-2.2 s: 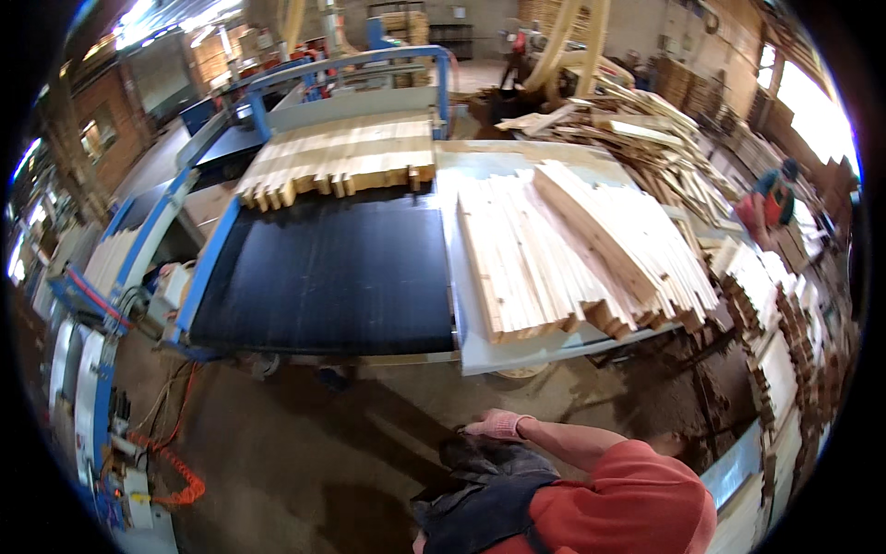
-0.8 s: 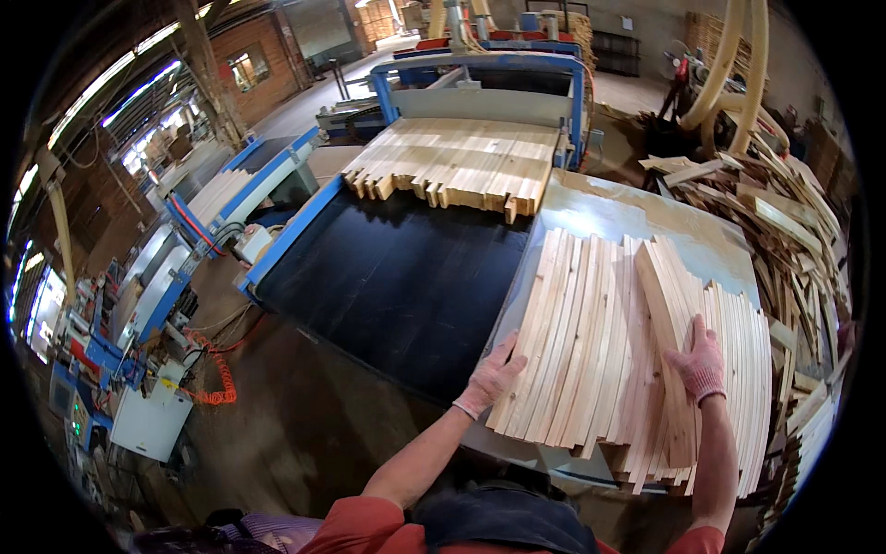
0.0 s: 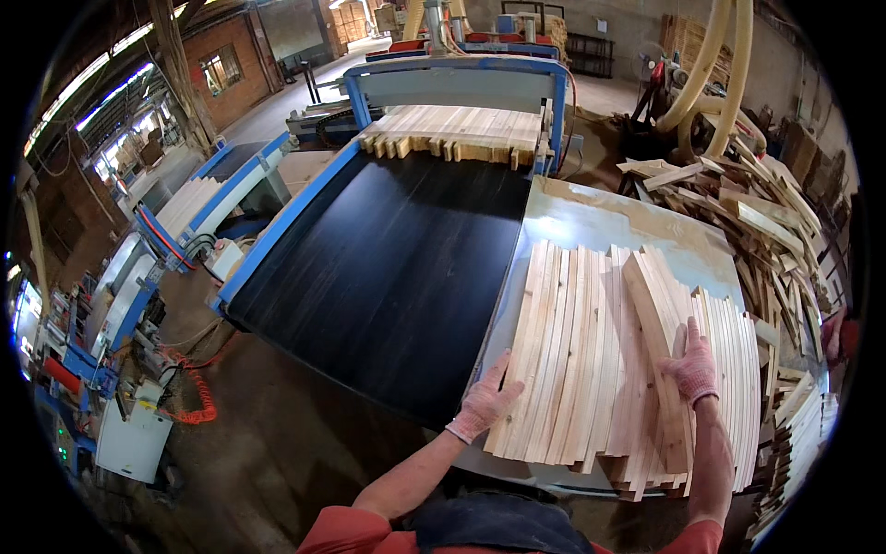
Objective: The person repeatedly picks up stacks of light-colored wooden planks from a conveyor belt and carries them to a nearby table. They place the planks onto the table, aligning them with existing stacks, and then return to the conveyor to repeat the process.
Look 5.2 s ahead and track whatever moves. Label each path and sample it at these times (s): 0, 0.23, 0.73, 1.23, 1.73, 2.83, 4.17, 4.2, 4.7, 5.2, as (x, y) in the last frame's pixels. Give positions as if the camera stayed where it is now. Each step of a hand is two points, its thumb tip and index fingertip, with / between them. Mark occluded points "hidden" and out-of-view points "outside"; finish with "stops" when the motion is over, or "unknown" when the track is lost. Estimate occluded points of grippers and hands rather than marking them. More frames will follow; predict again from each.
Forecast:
small bundle of wooden planks: (660, 346) (646, 333) (405, 297) (299, 261) (267, 240) stops
wide batch of wooden planks: (581, 353) (581, 353) (581, 353) (581, 353) (581, 353) (580, 361) (347, 278) stops
left hand: (520, 386)/(507, 353) (519, 387)/(515, 356) (385, 343)/(389, 318) (263, 362)/(265, 355) (269, 361)/(287, 361) (486, 347)/(485, 314) (281, 277)/(269, 257) (282, 275)/(269, 256) (275, 272)/(266, 256) (275, 269)/(265, 255)
right hand: (664, 365)/(694, 318) (649, 351)/(684, 298) (402, 296)/(448, 258) (290, 260)/(317, 230) (271, 283)/(294, 268) (655, 479)/(647, 488) (393, 293)/(421, 301) (391, 296)/(420, 302) (377, 332)/(413, 317) (376, 332)/(411, 316)

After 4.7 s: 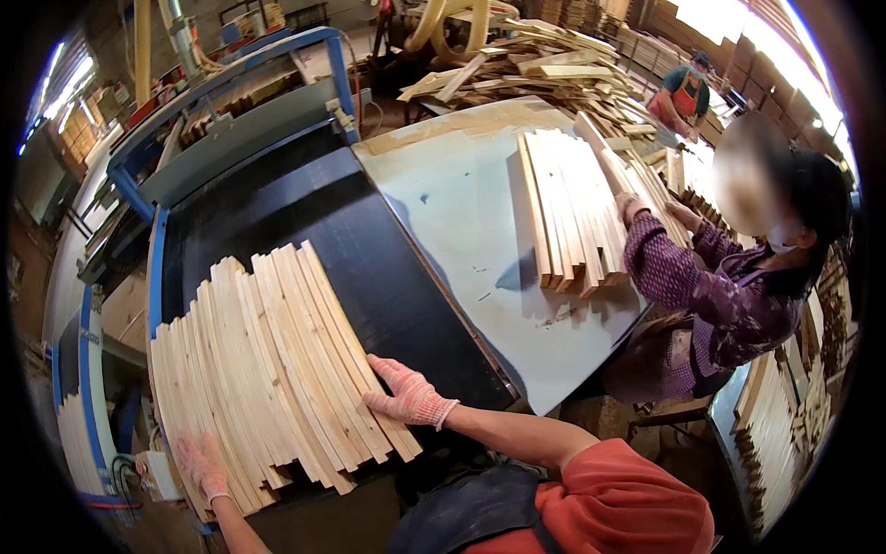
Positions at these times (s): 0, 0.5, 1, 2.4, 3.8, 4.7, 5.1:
wide batch of wooden planks: (277, 374) (278, 373) (280, 373) (285, 372) (285, 372) (270, 380) (238, 216)
medium batch of wooden planks: (570, 208) (570, 208) (570, 208) (576, 219) (491, 252) (409, 305) (413, 300)
left hand: (205, 439)/(182, 433) (203, 437)/(180, 432) (200, 438)/(179, 434) (268, 349)/(248, 322) (531, 362)/(492, 329) (246, 477)/(221, 472) (173, 467)/(142, 468)
right hand: (366, 397)/(374, 353) (365, 397)/(371, 354) (364, 399)/(370, 355) (615, 281)/(641, 265) (521, 243)/(536, 241) (446, 263)/(450, 262) (438, 275)/(438, 269)

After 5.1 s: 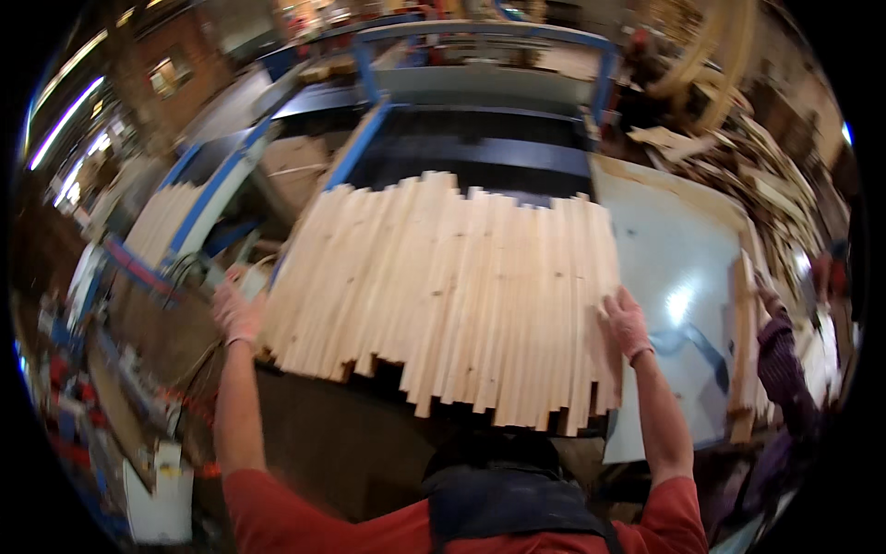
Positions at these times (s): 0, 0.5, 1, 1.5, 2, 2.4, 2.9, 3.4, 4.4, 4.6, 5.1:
medium batch of wooden planks: (563, 307) (565, 294) (562, 153) stops
left hand: (259, 296)/(226, 277) (258, 309)/(254, 295) (405, 484)/(398, 486) (399, 474)/(397, 474) (395, 458)/(402, 463) (394, 465)/(401, 470) (403, 437)/(406, 439) (469, 440)/(484, 446) (596, 398)/(598, 401) (601, 393)/(602, 400) (617, 413)/(617, 421)
right hand: (607, 298)/(607, 294) (620, 295)/(619, 288) (622, 299)/(622, 292) (617, 302)/(624, 293) (612, 308)/(623, 297) (614, 309)/(625, 297) (601, 324)/(615, 311) (604, 361)/(619, 346) (597, 370)/(601, 353) (597, 372)/(598, 353) (622, 397)/(627, 380)

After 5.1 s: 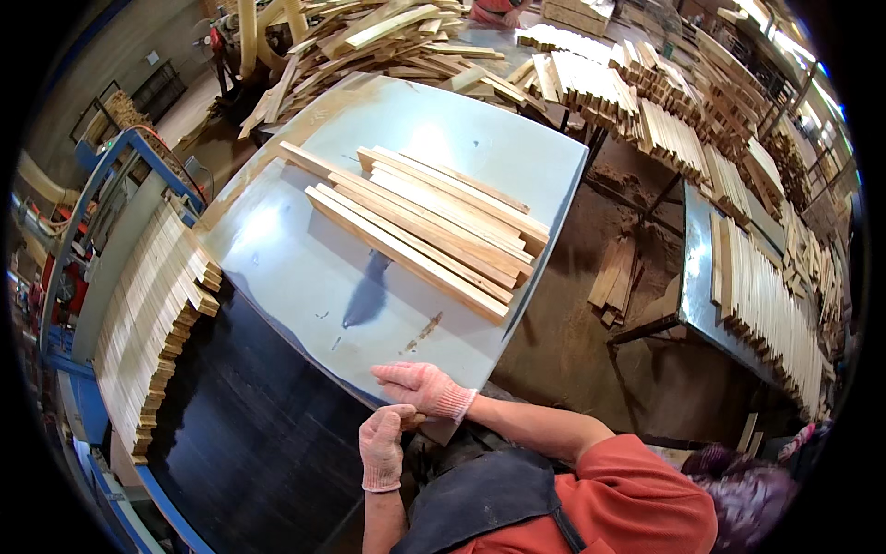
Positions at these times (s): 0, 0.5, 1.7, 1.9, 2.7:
left hand: (393, 414)/(409, 409) (373, 306)/(373, 298) (345, 235)/(322, 227) (376, 273)/(351, 271) (416, 276)/(392, 269)
right hand: (389, 389)/(376, 371) (519, 314)/(507, 283) (540, 268)/(533, 214) (536, 268)/(521, 208) (530, 243)/(513, 202)

